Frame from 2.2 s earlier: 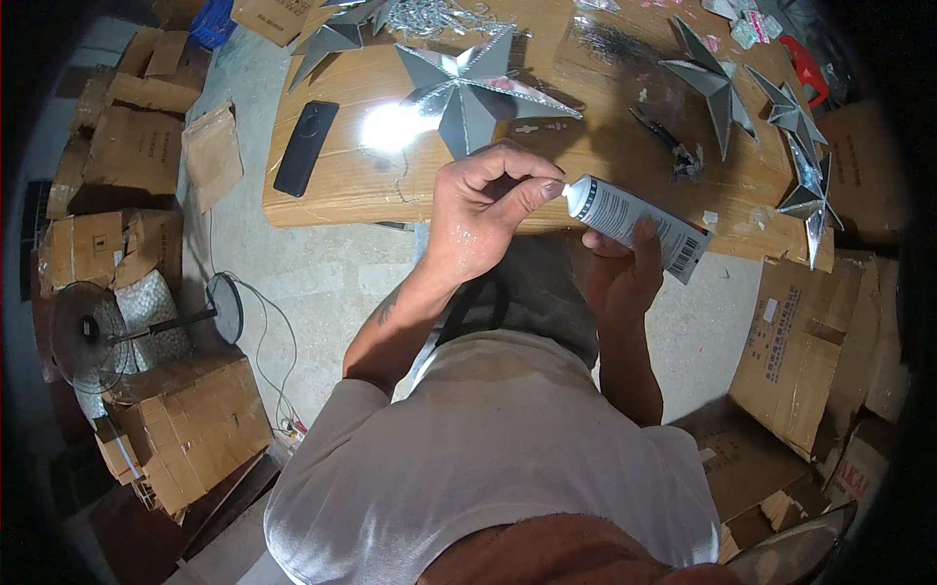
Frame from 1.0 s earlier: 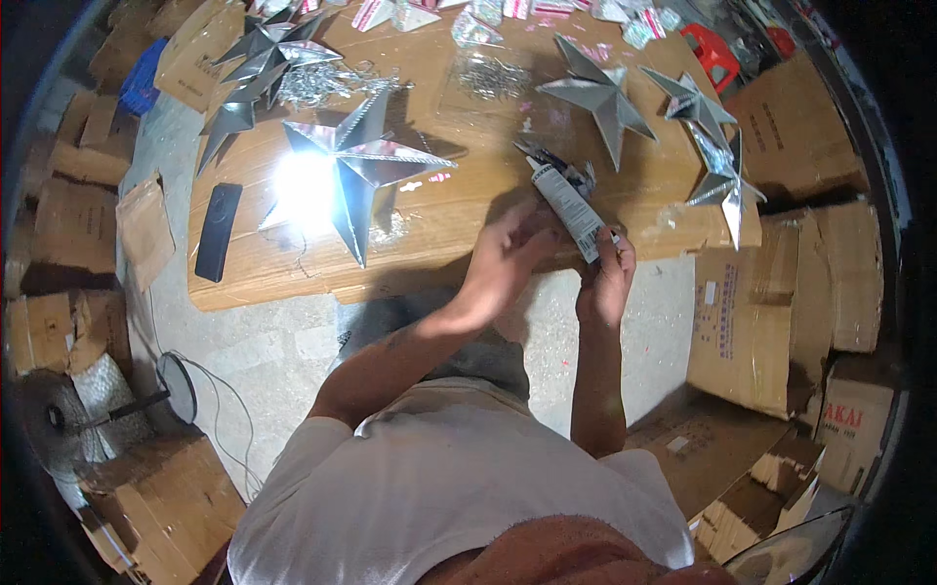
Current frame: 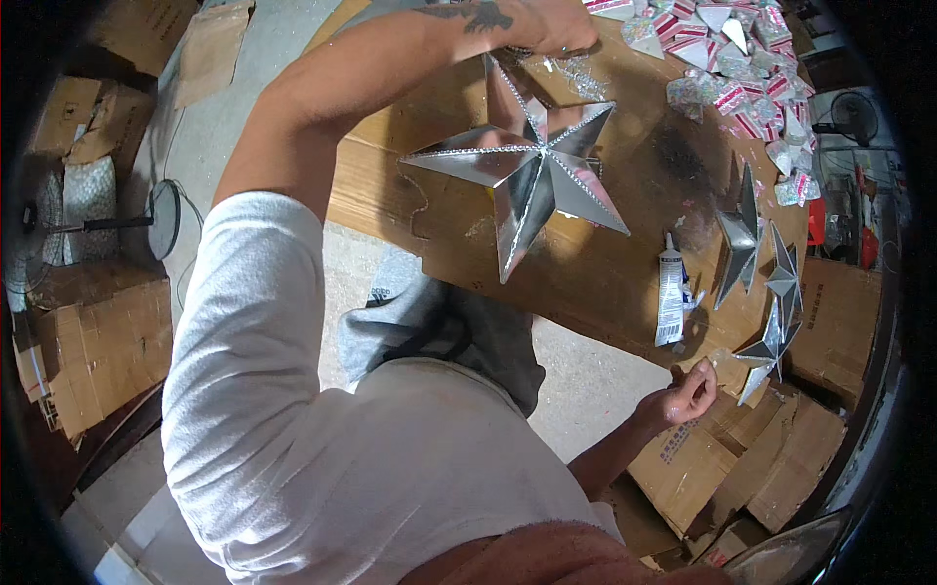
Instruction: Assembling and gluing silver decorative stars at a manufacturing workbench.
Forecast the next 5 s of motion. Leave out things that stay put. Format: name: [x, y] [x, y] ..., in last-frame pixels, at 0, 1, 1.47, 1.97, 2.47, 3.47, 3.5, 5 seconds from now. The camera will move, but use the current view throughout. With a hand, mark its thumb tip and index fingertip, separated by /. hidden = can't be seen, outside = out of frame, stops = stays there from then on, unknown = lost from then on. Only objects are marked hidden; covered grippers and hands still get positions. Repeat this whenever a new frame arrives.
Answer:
short rhinestone chain: hidden hidden [480, 143] [509, 149] [502, 158] [441, 229] [433, 240] [545, 233]
left hand: [572, 42]/[574, 37] [546, 41]/[546, 28] [482, 135]/[475, 124] [495, 122]/[490, 99] [495, 127]/[504, 92] [424, 164]/[381, 120] [412, 173]/[369, 131] [527, 236]/[527, 239]
right hand: [703, 365]/[704, 359] [681, 303]/[682, 292] [656, 256]/[665, 242] [695, 252]/[695, 236] [701, 272]/[709, 258] [422, 280]/[445, 215] [417, 290]/[432, 236] [555, 255]/[564, 214]

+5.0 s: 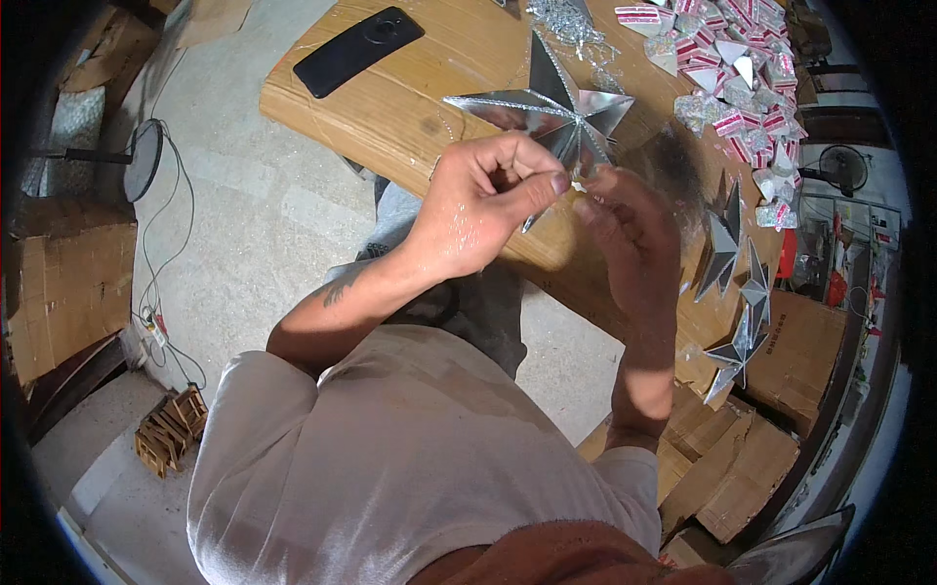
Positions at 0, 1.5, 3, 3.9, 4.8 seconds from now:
short rhinestone chain: [575, 186] [573, 126] [451, 192] [557, 129] [568, 125]
left hand: [561, 184]/[559, 188] [554, 139]/[551, 149] [494, 181]/[487, 179] [554, 138]/[551, 127] [546, 134]/[541, 130]
right hand: [581, 208]/[592, 174] [596, 129]/[593, 118] [562, 247]/[589, 220] [627, 172]/[639, 156] [598, 138]/[593, 121]

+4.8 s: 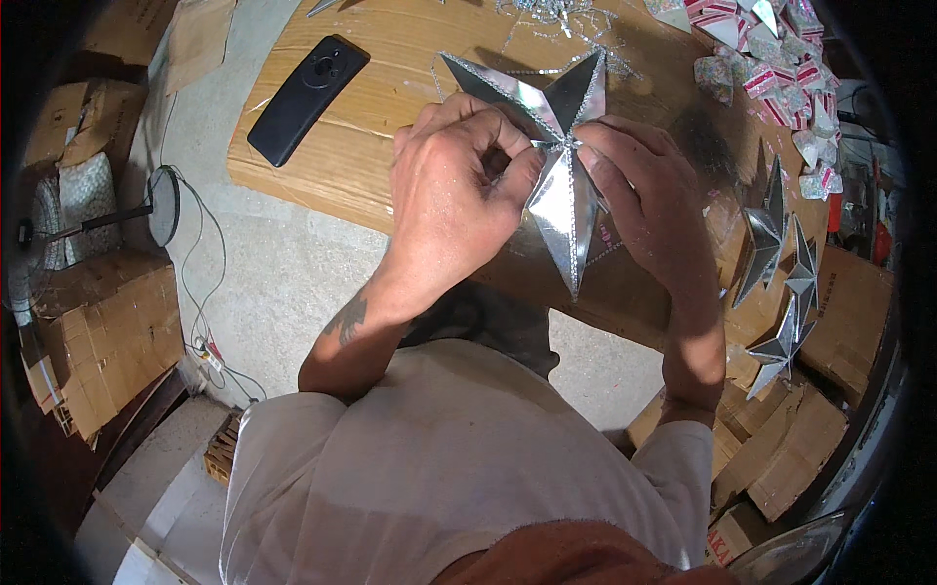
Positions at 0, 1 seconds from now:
right hand: [594, 155]/[586, 130] [577, 139]/[574, 108]

